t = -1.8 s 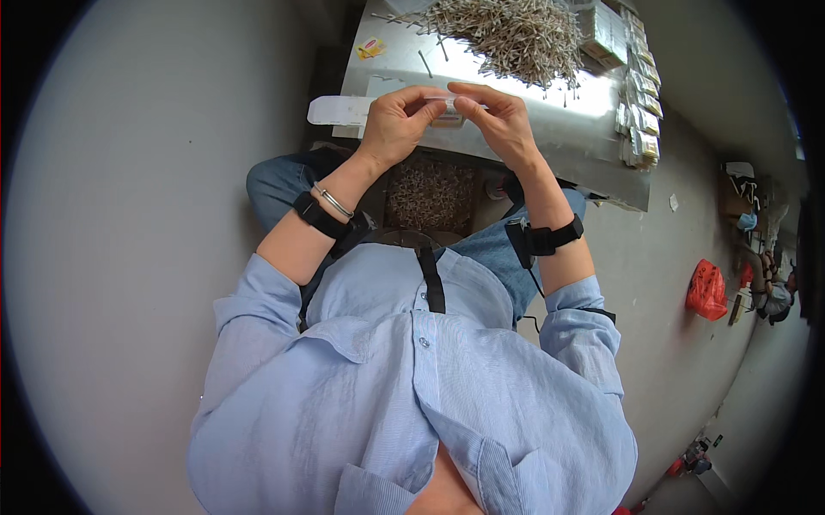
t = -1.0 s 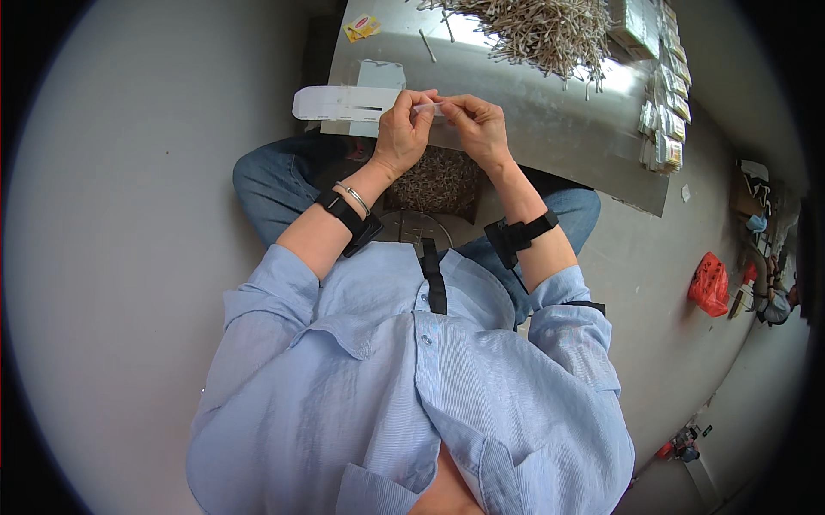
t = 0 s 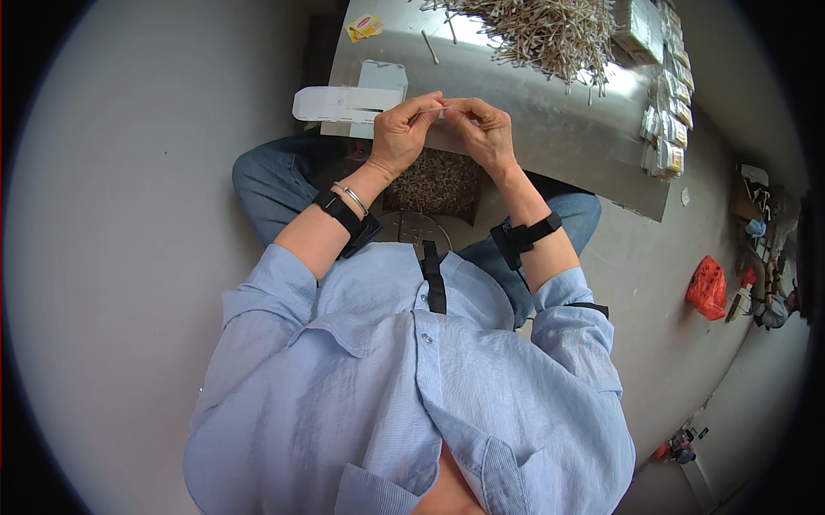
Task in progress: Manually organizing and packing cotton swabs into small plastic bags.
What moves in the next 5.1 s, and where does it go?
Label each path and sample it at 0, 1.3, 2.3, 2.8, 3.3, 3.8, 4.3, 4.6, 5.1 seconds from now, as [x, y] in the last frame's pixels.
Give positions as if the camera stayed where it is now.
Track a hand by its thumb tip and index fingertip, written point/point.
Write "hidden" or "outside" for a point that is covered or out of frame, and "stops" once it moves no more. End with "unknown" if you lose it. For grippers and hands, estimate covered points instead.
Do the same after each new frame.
filled cotton swab bag with yellow label: [440, 115] [439, 123] [438, 119] [466, 141] [487, 177] [477, 186] [478, 204] [471, 200] [458, 201]
left hand: [439, 111]/[439, 103] [427, 111]/[443, 113] [427, 98]/[445, 101] [459, 159]/[467, 128] [471, 190]/[482, 159] [466, 202]/[475, 166] [462, 212]/[476, 181] [460, 211]/[471, 171] [457, 177]/[465, 140]
right hand: [446, 114]/[445, 109] [447, 117]/[445, 116] [455, 108]/[451, 106] [502, 147]/[487, 129] [551, 186]/[511, 150] [515, 180]/[489, 171] [550, 219]/[511, 191] [508, 205]/[498, 191] [496, 163]/[486, 146]

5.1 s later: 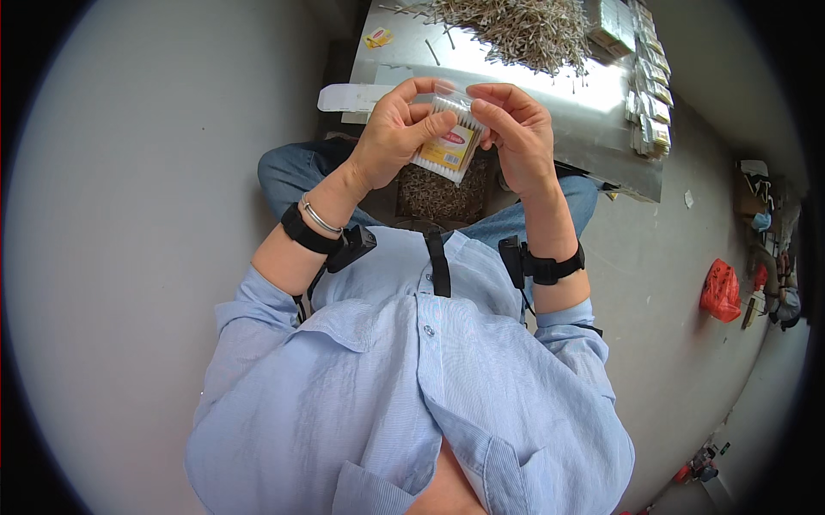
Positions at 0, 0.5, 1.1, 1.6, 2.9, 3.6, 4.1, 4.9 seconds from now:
filled cotton swab bag with yellow label: [450, 140] [464, 139] [464, 137] [454, 142] [450, 135] [426, 149] [462, 111] [455, 129]
left hand: [445, 113]/[454, 96] [435, 107]/[460, 124] [436, 106]/[465, 124] [439, 112]/[462, 124] [433, 109]/[466, 130] [422, 113]/[459, 131] [400, 81]/[461, 115] [485, 160]/[484, 129]
right hand: [477, 104]/[470, 95] [466, 124]/[449, 118] [468, 120]/[450, 117] [467, 113]/[456, 111] [461, 96]/[456, 111] [444, 96]/[447, 105] [472, 92]/[465, 103] [464, 103]/[442, 106]

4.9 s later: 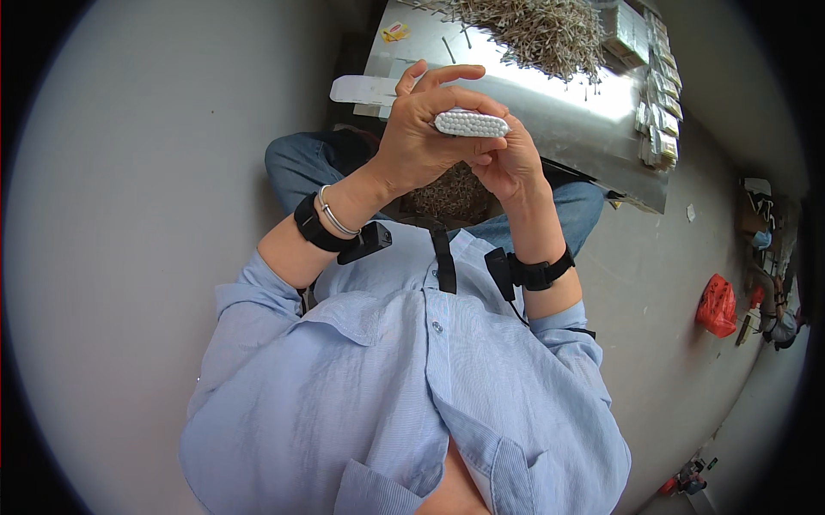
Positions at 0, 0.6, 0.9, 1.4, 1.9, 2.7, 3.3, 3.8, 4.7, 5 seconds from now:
filled cotton swab bag with yellow label: [470, 125] [463, 118] [446, 118] [457, 104] [446, 104] [455, 95] [636, 114] [663, 163] [653, 143] [653, 143]
left hand: [499, 157]/[500, 126] [441, 114]/[445, 86] [449, 98]/[461, 100] [455, 110]/[457, 103] [442, 108]/[448, 108] [437, 97]/[439, 96] [452, 126]/[453, 124] [454, 148]/[458, 146] [415, 126]/[417, 125] [427, 107]/[429, 106]
right hand: [480, 99]/[458, 101] [489, 93]/[485, 99] [459, 103]/[462, 82] [458, 110]/[458, 98] [453, 112]/[450, 106] [454, 108]/[466, 89] [640, 123]/[646, 128] [675, 138]/[686, 149] [450, 9]/[456, 10] [478, 1]/outside

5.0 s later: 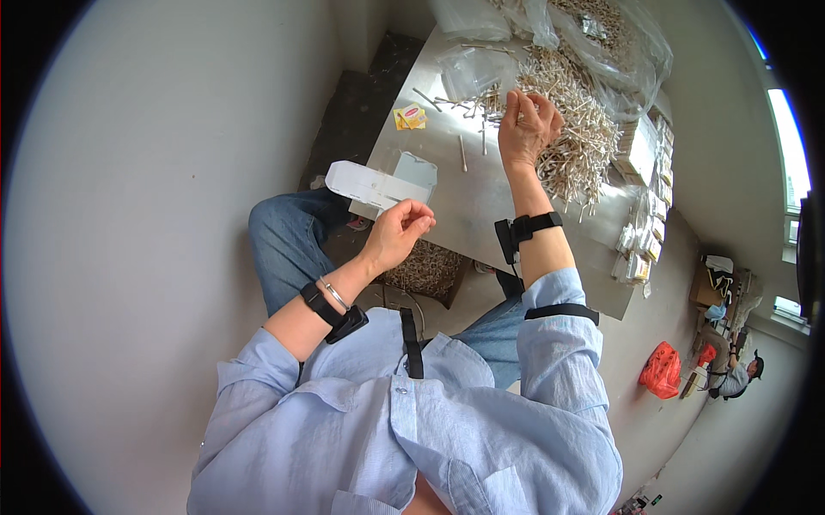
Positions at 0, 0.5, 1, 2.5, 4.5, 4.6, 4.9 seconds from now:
empty small clear plastic bag: [516, 98] [415, 193] [386, 180] [338, 166] stops
left hand: [429, 220]/[431, 217] [402, 188]/[409, 184] [371, 185]/[369, 173] [338, 179]/[331, 176] [328, 179]/[324, 185] [325, 178]/[327, 185] [342, 177]/[339, 177]
right hand: [507, 98]/[511, 96] [435, 204]/[448, 180] [396, 181]/[396, 192] [347, 157]/[345, 154] [351, 154]/[349, 142] stops

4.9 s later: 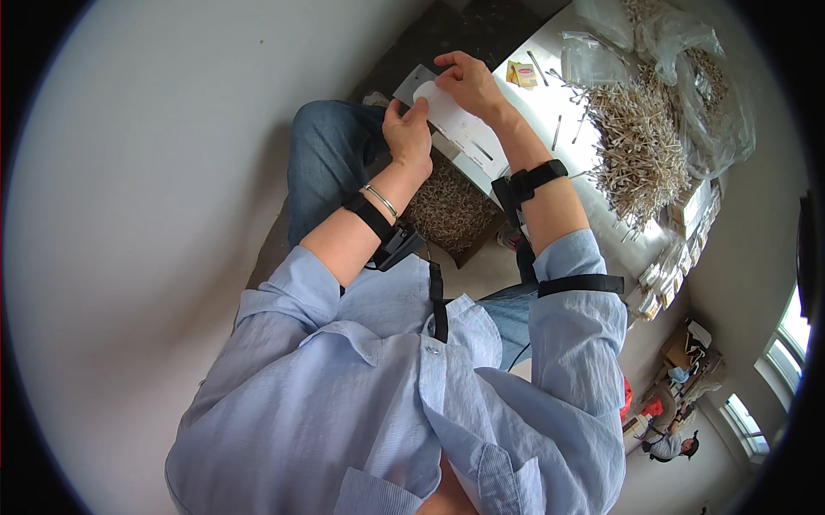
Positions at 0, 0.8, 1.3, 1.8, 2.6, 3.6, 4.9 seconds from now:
small bunch of cotton swabs: hidden hidden hidden hidden hidden [577, 141] [531, 119]
left hand: [422, 99]/[414, 99] [438, 108]/[406, 99] [415, 104]/[369, 96] [488, 146]/[505, 126] [488, 143]/[503, 127] [491, 144]/[507, 130] [493, 145]/[507, 109]
right hand: [439, 81]/[438, 67] [449, 95]/[452, 75] [471, 108]/[488, 92] [549, 171]/[563, 169] [543, 142]/[561, 134] [565, 153]/[573, 138] [518, 121]/[529, 119]

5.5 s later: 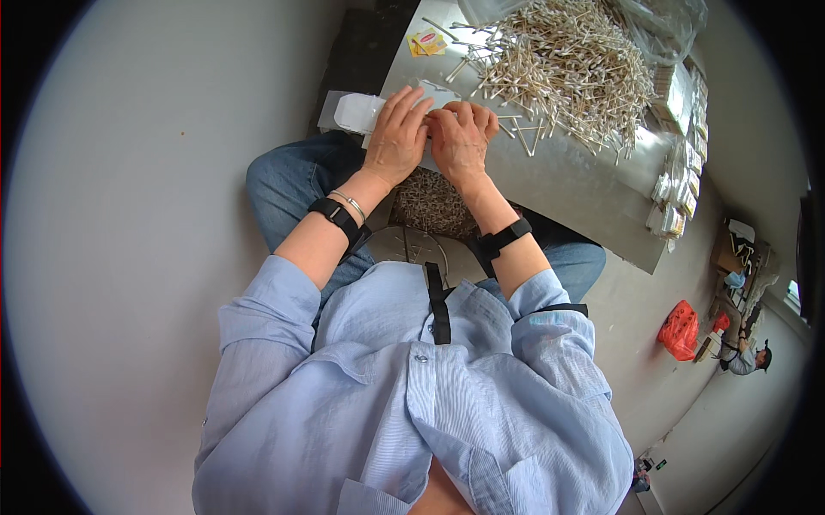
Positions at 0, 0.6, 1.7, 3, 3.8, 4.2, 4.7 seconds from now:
small bunch of cotton swabs: hidden [463, 80] [431, 118] [435, 121] [439, 123] [442, 123] [436, 120]
left hand: [420, 124]/[423, 94] [419, 135]/[432, 123] [407, 121]/[408, 88] [427, 134]/[427, 105] [429, 134]/[430, 111] stops
right hand: [434, 124]/[435, 117] [463, 85]/[468, 85] [454, 142]/[477, 107] [444, 123]/[445, 113] [470, 118]/[466, 110] [456, 123]/[459, 119] [447, 107]/[452, 104]

